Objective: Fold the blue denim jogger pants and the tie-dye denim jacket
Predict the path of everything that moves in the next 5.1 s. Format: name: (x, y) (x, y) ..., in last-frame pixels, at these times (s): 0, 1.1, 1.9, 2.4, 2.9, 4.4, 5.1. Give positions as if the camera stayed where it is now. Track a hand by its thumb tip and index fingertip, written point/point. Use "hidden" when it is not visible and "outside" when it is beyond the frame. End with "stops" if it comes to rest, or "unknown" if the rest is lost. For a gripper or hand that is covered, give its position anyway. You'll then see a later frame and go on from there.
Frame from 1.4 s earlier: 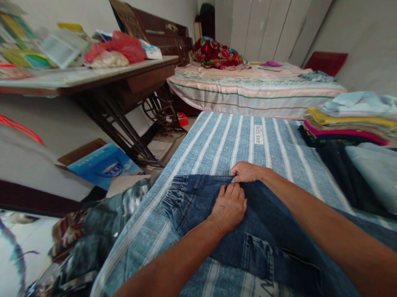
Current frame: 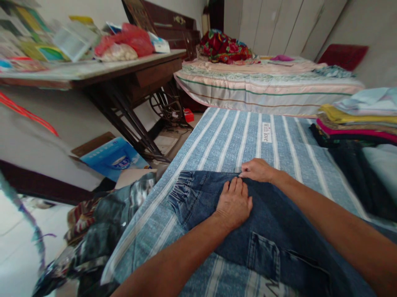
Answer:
left hand: (252, 197)/(246, 185) (252, 197)/(248, 181) (248, 189)/(246, 175) (259, 189)/(260, 172) (259, 187)/(260, 171) (262, 189)/(261, 174) (262, 189)/(261, 174)
right hand: (240, 175)/(246, 176) (251, 190)/(243, 182) (268, 196)/(259, 189) (266, 202)/(261, 184) (265, 202)/(260, 182) unknown

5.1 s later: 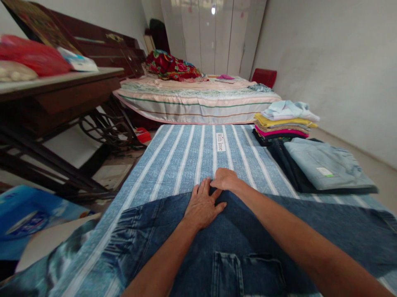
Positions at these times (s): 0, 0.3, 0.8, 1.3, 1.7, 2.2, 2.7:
blue denim jogger pants: (249, 238) (249, 237) (248, 236) (247, 236) (246, 238) (245, 238) (249, 229)
left hand: (224, 204)/(222, 188) (225, 204)/(224, 186) (226, 205)/(223, 189) (224, 205)/(220, 195) (223, 204)/(222, 194) (222, 204)/(224, 193) (220, 197)/(221, 186)
right hand: (212, 184)/(216, 182) (213, 184)/(217, 185) (212, 183)/(214, 186) (211, 182)/(215, 186) (210, 181)/(215, 183) (222, 195)/(214, 191) (226, 205)/(223, 185)

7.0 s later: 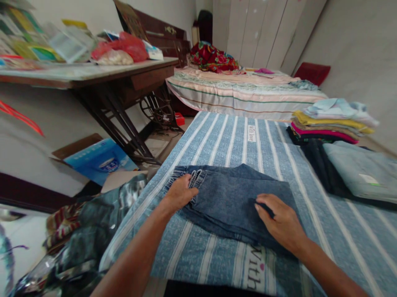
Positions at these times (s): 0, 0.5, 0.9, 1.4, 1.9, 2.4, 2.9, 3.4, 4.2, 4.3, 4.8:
blue denim jogger pants: (234, 202) (251, 202) (235, 201) (230, 200) (219, 206) (234, 206) (240, 205) (242, 204) (242, 202) stops
left hand: (194, 189)/(195, 187) (190, 187)/(187, 175) (167, 201)/(167, 197) (170, 202)/(176, 195) (192, 200)/(199, 194) (181, 162)/(191, 171) (182, 183)/(183, 177) (179, 183)/(179, 166) (184, 180)/(176, 164) (184, 180)/(176, 163) (187, 181)/(180, 165)
right hand: (259, 206)/(255, 204) (214, 197)/(208, 195) (177, 212)/(177, 194) (191, 189)/(187, 191) (206, 173)/(210, 168) (188, 188)/(188, 186) (184, 205)/(184, 188) (185, 206)/(194, 184) (182, 208)/(193, 183) (185, 204)/(195, 182) (199, 216)/(197, 206)

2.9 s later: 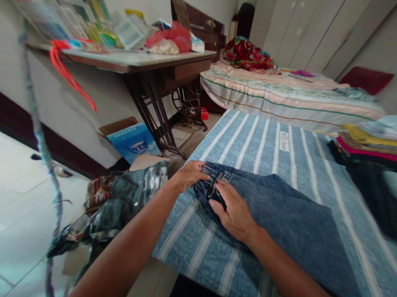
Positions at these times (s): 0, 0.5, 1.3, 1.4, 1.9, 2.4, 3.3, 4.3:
blue denim jogger pants: (276, 219) (273, 217) (276, 216) (278, 216) (280, 219) (274, 216) (278, 209) (310, 222)
left hand: (211, 179)/(213, 173) (206, 178)/(207, 160) (211, 175)/(203, 158) (211, 176)/(204, 157) (213, 177)/(206, 159) (212, 176)/(207, 160) unknown
right hand: (213, 203)/(213, 185) (211, 203)/(220, 182) (209, 204)/(220, 181) (213, 201)/(222, 181) (226, 217)/(223, 206) (205, 214)/(216, 184) (208, 205)/(221, 180) (282, 247)/(292, 223)

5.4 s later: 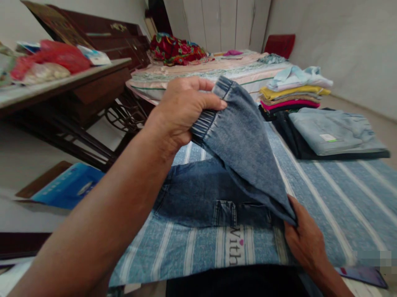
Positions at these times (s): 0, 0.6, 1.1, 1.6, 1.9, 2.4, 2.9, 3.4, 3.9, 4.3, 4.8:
blue denim jogger pants: (236, 169) (218, 194) (212, 199) (212, 197) (206, 192) stops
left hand: (221, 106)/(223, 94) (181, 184)/(176, 173) (175, 190)/(171, 177) (202, 194)/(192, 182) (201, 197)/(191, 182) (199, 194)/(190, 180) (199, 193)/(190, 178) (224, 190)/(223, 178) (228, 192)/(226, 178) (228, 191)/(226, 177) (235, 196)/(232, 182)
right hand: (289, 220)/(289, 195) (290, 228)/(277, 204) (285, 230)/(273, 211) unknown

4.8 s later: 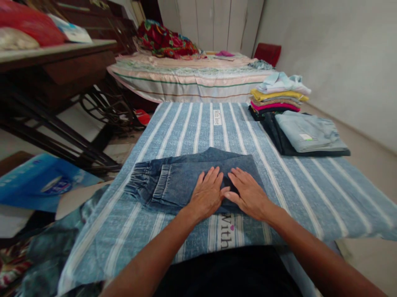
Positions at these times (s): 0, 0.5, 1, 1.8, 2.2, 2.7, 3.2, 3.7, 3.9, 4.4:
blue denim jogger pants: (200, 181) (200, 181) (200, 181) (200, 181) (204, 184) stops
left hand: (227, 188)/(223, 175) (227, 190)/(222, 177) (210, 187)/(204, 173) (145, 200)/(139, 198) (163, 190)/(156, 188) (166, 185)/(160, 184) (147, 201)/(132, 200) (171, 179)/(163, 175) (169, 181)/(166, 177) (190, 205)/(199, 199)
right hand: (226, 194)/(229, 176) (223, 205)/(228, 182) (224, 205)/(228, 183) (183, 201)/(190, 176) (182, 192)/(191, 172) (186, 189)/(195, 172) (194, 179)/(195, 176) (195, 182)/(193, 171) (196, 182)/(194, 173) (199, 175)/(195, 180)

